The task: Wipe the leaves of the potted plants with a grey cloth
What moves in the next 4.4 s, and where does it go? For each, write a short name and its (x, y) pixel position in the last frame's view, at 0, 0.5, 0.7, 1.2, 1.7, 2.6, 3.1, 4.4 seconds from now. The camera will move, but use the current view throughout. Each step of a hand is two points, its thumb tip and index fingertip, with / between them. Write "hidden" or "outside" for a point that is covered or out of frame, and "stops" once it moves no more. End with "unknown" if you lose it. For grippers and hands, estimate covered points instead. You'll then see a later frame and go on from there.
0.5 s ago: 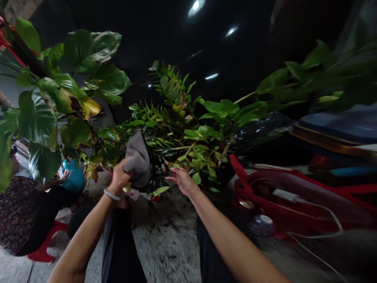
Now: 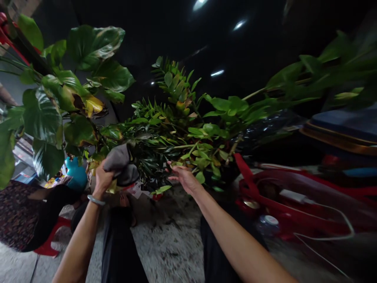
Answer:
grey cloth with yellow underside: (121, 163) (113, 159) (143, 203) (133, 165) (189, 186) (176, 184) (173, 180) (152, 142)
left hand: (118, 171)/(116, 162) (113, 169)/(108, 160) (139, 202)/(142, 190) (127, 163)/(120, 151) (180, 198)/(190, 185) (176, 183)/(175, 165) (169, 174)/(170, 159) (148, 149)/(139, 137)
right hand: (170, 167)/(171, 169) (167, 167)/(168, 170) (169, 169)/(170, 169) (203, 170)/(206, 175) (201, 159)/(198, 162) (199, 166)/(200, 166) (200, 167)/(204, 169) (195, 167)/(197, 168)

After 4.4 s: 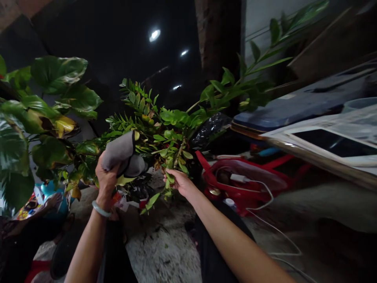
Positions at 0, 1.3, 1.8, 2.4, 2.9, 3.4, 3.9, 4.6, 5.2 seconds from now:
grey cloth with yellow underside: (123, 155) (126, 212) (132, 216) (119, 207) (122, 211) (122, 209) (130, 203) (99, 210) (158, 230)
left hand: (120, 162)/(111, 152) (123, 207)/(121, 191) (126, 213)/(125, 195) (113, 207)/(109, 190) (117, 207)/(113, 191) (118, 208)/(114, 192) (126, 213)/(122, 199) (95, 213)/(86, 203) (164, 276)/(143, 221)
right hand: (164, 171)/(166, 172) (164, 173)/(164, 174) (160, 173)/(162, 173) (156, 175)/(160, 177) (157, 176)/(161, 177) (157, 177)/(161, 178) (156, 178)/(159, 178) (153, 217)/(154, 216) (149, 262)/(154, 240)

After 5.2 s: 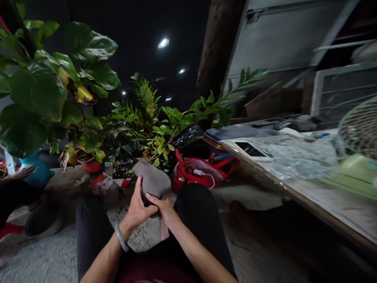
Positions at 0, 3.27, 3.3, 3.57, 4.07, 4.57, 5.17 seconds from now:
grey cloth with yellow underside: (153, 180) (141, 130) (142, 132) (134, 180) (121, 183) (126, 182) (128, 180)
left hand: (154, 203)/(141, 177) (116, 166)/(122, 165) stops
right hand: (146, 195)/(147, 188) (139, 143)/(142, 143) (137, 147)/(140, 147) (133, 172)/(135, 173) (120, 179)/(123, 179) (125, 181)/(127, 180) (129, 174)/(131, 170)

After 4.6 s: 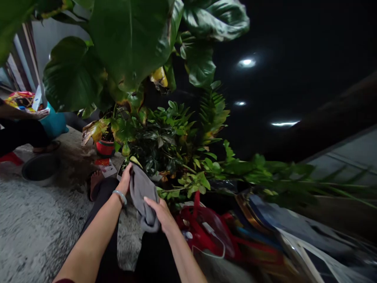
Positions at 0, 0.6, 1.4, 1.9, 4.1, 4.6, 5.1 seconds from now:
grey cloth with yellow underside: (144, 197) (152, 203) (194, 149) (173, 161) (159, 190) (152, 198) (148, 207)
right hand: (145, 196)/(145, 195) (159, 198)/(160, 191) (189, 163)/(189, 157) (180, 164)/(178, 157) (168, 187)/(164, 180) (157, 192)/(155, 185) (156, 197)/(155, 194)

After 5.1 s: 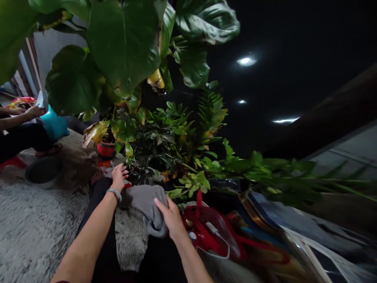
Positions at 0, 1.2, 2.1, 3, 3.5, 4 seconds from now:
grey cloth with yellow underside: (149, 206) (150, 189) (146, 176) (156, 148) (187, 148) (196, 152)
left hand: (123, 164)/(123, 165) (127, 165)/(127, 167) (133, 149)/(128, 149) (132, 150)/(131, 151) (136, 152)/(132, 152) (145, 162)/(141, 161)
right hand: (156, 196)/(156, 193) (157, 183)/(159, 179) (152, 170)/(151, 168) (159, 154)/(162, 150) (190, 154)/(190, 152) (196, 159)/(196, 158)

